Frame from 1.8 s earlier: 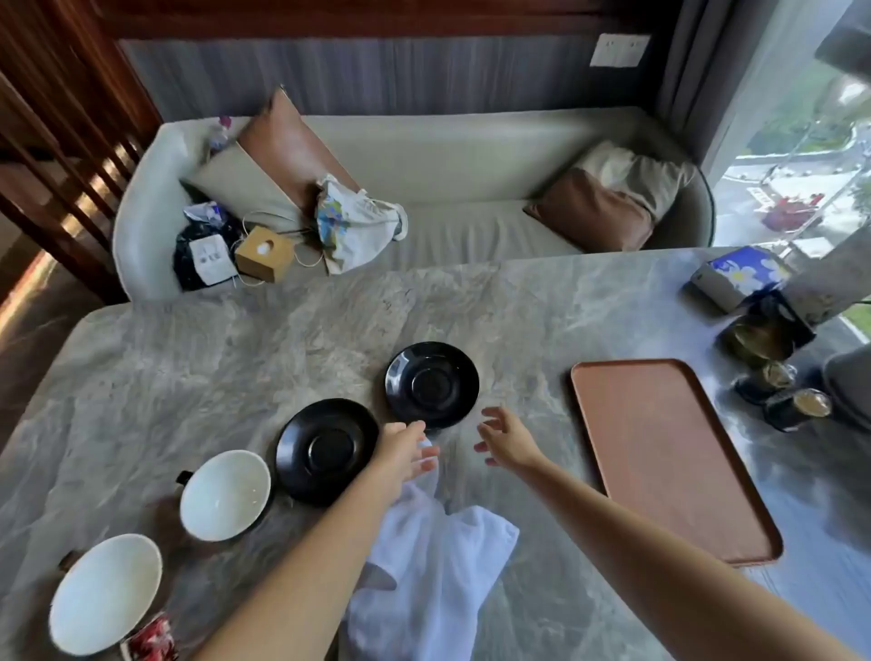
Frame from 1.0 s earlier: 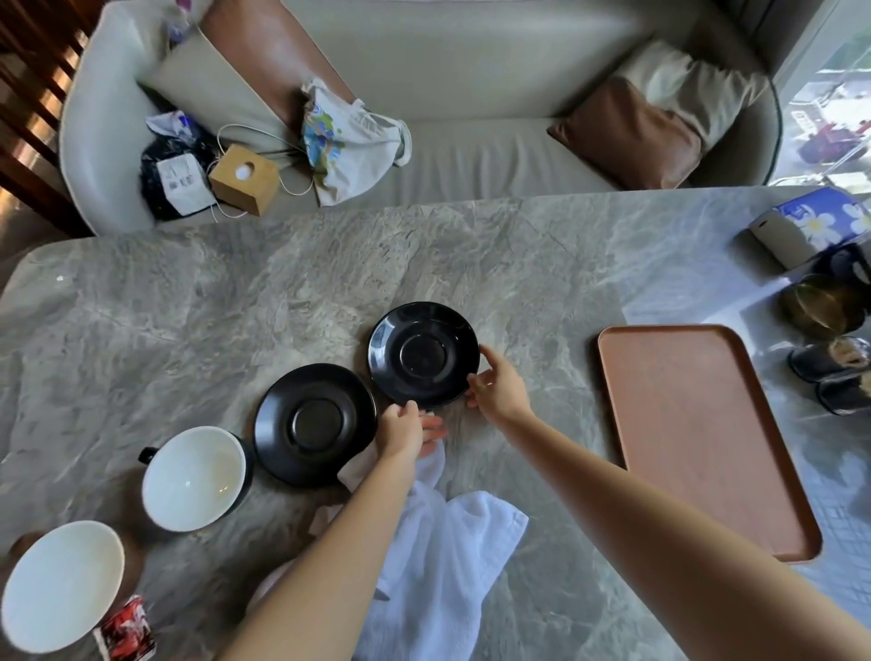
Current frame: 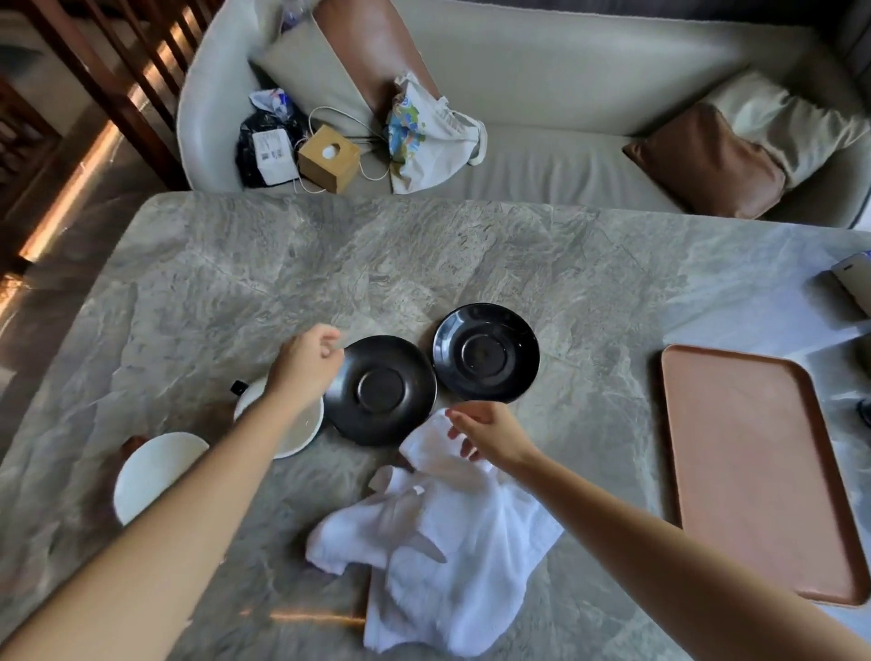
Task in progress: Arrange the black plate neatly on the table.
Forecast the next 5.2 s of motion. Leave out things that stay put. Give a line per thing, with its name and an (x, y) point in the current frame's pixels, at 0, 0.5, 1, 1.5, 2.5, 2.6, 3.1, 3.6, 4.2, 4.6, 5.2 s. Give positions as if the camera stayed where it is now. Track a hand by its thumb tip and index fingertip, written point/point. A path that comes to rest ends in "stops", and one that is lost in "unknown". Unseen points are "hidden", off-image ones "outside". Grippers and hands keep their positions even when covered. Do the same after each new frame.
matte black saucer: (380, 390) (383, 389) (375, 373) (414, 441) outside outside outside outside outside outside outside
left hand: (335, 352)/(337, 341) (333, 359)/(328, 362) (325, 333)/(325, 332) (347, 442)/(335, 444) outside outside outside outside outside outside (267, 473)/(277, 474)
right hand: (455, 414)/(444, 422) (432, 407)/(434, 429) (426, 401)/(430, 423) (489, 454)/(487, 469) outside outside outside outside outside (487, 630)/(510, 635) (384, 452)/(376, 452)

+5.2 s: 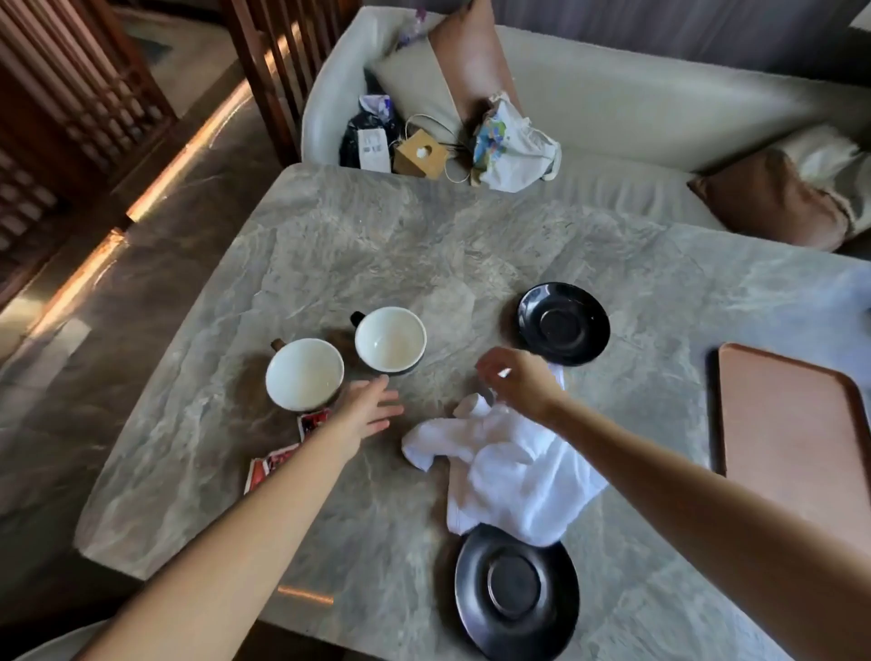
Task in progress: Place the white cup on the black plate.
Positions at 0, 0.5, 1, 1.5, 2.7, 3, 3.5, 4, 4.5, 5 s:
white cup with black exterior: (391, 339) (387, 336) (404, 345) (437, 362) (571, 310) stops
left hand: (388, 377)/(391, 383) (371, 349)/(384, 361) (393, 363)/(397, 368) (414, 360)/(403, 346) (543, 298)/(535, 298) (544, 299)/(540, 295) (542, 300)/(539, 298) (529, 293)/(498, 277) (294, 354)/(284, 344) (278, 348)/(281, 337)
right hand: (485, 373)/(478, 373) (413, 349)/(420, 334) (430, 360)/(431, 342) (470, 363)/(459, 361) (600, 315)/(589, 309) (598, 314)/(587, 303) (600, 312)/(590, 300) (591, 298)/(589, 283) (384, 379)/(385, 366) (336, 386)/(339, 364)

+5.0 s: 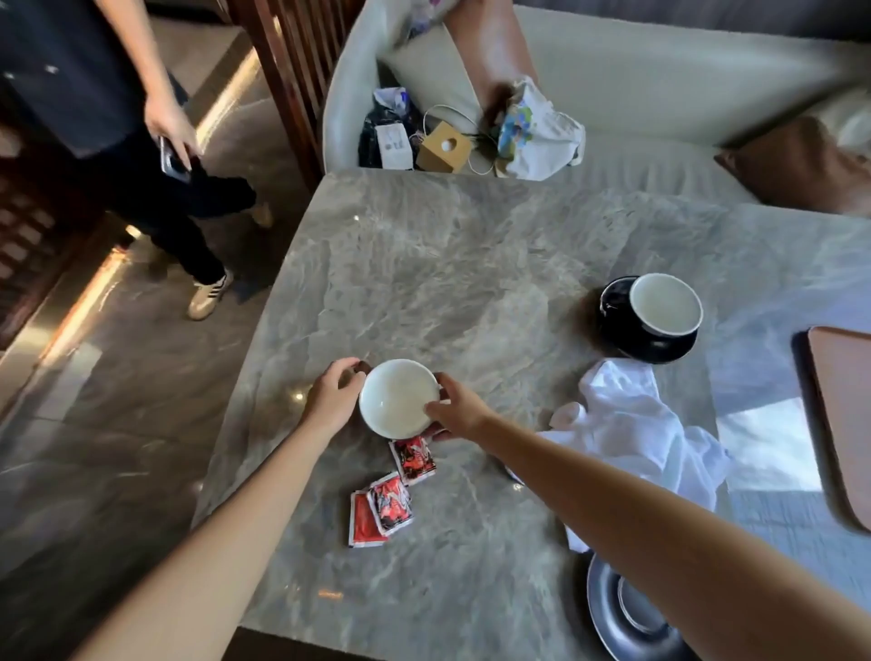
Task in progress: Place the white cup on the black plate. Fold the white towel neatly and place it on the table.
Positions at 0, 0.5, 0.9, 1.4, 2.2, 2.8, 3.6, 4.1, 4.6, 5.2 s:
white cup with brown exterior: (400, 399) (435, 411) (578, 508) (661, 614) (664, 607) (667, 592) stops
white towel: (637, 436) (637, 436) (637, 436) (637, 436) (637, 436) (637, 436) (618, 420) (597, 411) (564, 347) (407, 153)
left hand: (360, 371)/(358, 359) (393, 376)/(400, 376) (529, 490)/(524, 507) (614, 590)/(608, 602) (613, 586)/(606, 590) (600, 531)/(614, 501) (588, 441)/(590, 463) (557, 391)/(570, 399) (454, 312)/(464, 319) (233, 107)/(248, 97)
right hand: (428, 408)/(424, 382) (471, 415)/(456, 394) (612, 495)/(580, 468) (705, 605)/(655, 556) (709, 593)/(659, 545) (702, 545)/(689, 520) (649, 452)/(638, 435) (659, 429)/(677, 421) (680, 319)/(669, 301) (572, 111)/(558, 101)

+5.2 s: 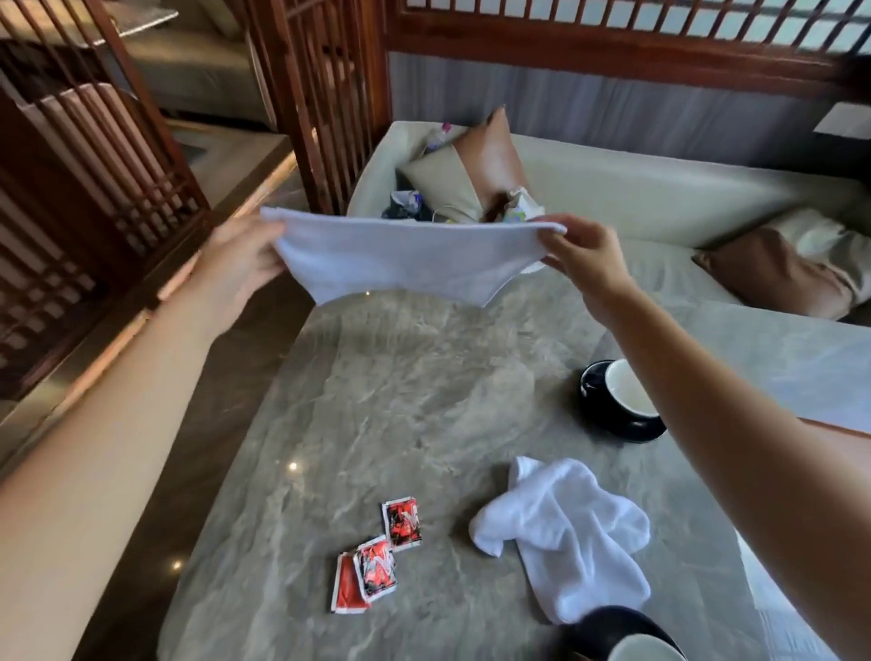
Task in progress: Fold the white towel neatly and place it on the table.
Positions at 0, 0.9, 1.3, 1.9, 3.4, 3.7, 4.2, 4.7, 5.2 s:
white towel: (411, 256) (410, 434) (410, 433) (409, 432) (427, 399) (425, 392) (424, 379) (442, 444) (445, 445)
left hand: (284, 222)/(296, 216) (314, 423)/(317, 433) (318, 413)/(312, 430) (398, 446)/(378, 410) (415, 480)/(414, 465) (403, 468)/(410, 462) (390, 440)/(397, 442) (402, 412)/(409, 417) (405, 400)/(406, 408)
right hand: (538, 232)/(527, 225) (493, 388)/(505, 399) (485, 378)/(489, 394) (417, 441)/(412, 406) (468, 478)/(460, 468) (472, 453)/(465, 448) (475, 417)/(468, 416) (477, 414)/(470, 415) (480, 399)/(472, 400)

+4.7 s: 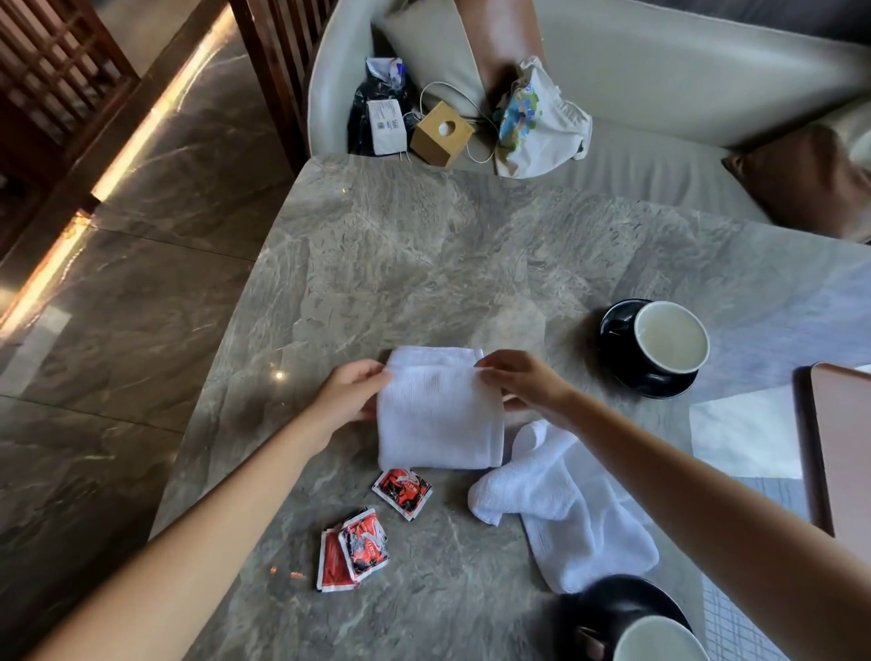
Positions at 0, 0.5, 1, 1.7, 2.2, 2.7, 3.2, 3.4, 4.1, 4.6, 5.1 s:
white towel: (438, 409) (440, 402) (437, 399) (437, 400) (442, 395) (438, 391) (437, 387) (438, 381) stops
left hand: (390, 373)/(398, 378) (393, 351)/(394, 362) (411, 387)/(422, 367) (431, 412)/(425, 358) (434, 433)/(429, 400) (422, 445)/(429, 410) (408, 413)/(414, 402) (401, 384)/(397, 378) (401, 348)/(391, 357) (407, 354)/(393, 357) (407, 353)/(389, 351)
right hand: (481, 372)/(472, 373) (482, 349)/(473, 349) (448, 395)/(438, 365) (441, 416)/(457, 360) (455, 467)/(463, 446) (475, 437)/(462, 426) (481, 409)/(476, 389) (481, 383)/(482, 369) (483, 345)/(475, 351) (477, 356)/(474, 351) (476, 353)/(478, 340)

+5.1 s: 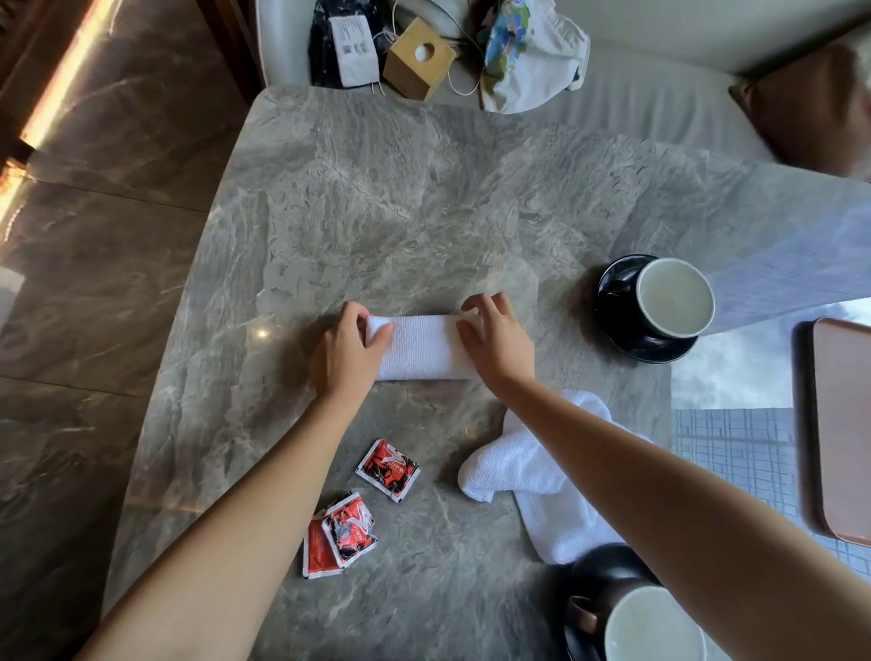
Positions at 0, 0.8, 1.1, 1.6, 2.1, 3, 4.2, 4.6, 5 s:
white towel: (423, 348) (441, 362) (439, 358) (442, 362) (479, 393) (770, 412) (761, 327) (755, 327) (776, 335)
left hand: (387, 324)/(367, 323) (431, 356)/(433, 358) (420, 340)/(428, 345) (438, 372)/(428, 357) (466, 409)/(457, 377) (727, 438)/(721, 440) (745, 416)/(737, 360) (742, 420)/(734, 359) (682, 445)/(681, 453)
right hand: (464, 322)/(465, 307) (436, 349)/(445, 345) (440, 344)/(442, 353) (445, 349)/(452, 352) (500, 341)/(473, 353) (769, 365)/(763, 362) (736, 318)/(738, 280) (728, 319)/(735, 281) (711, 434)/(695, 429)

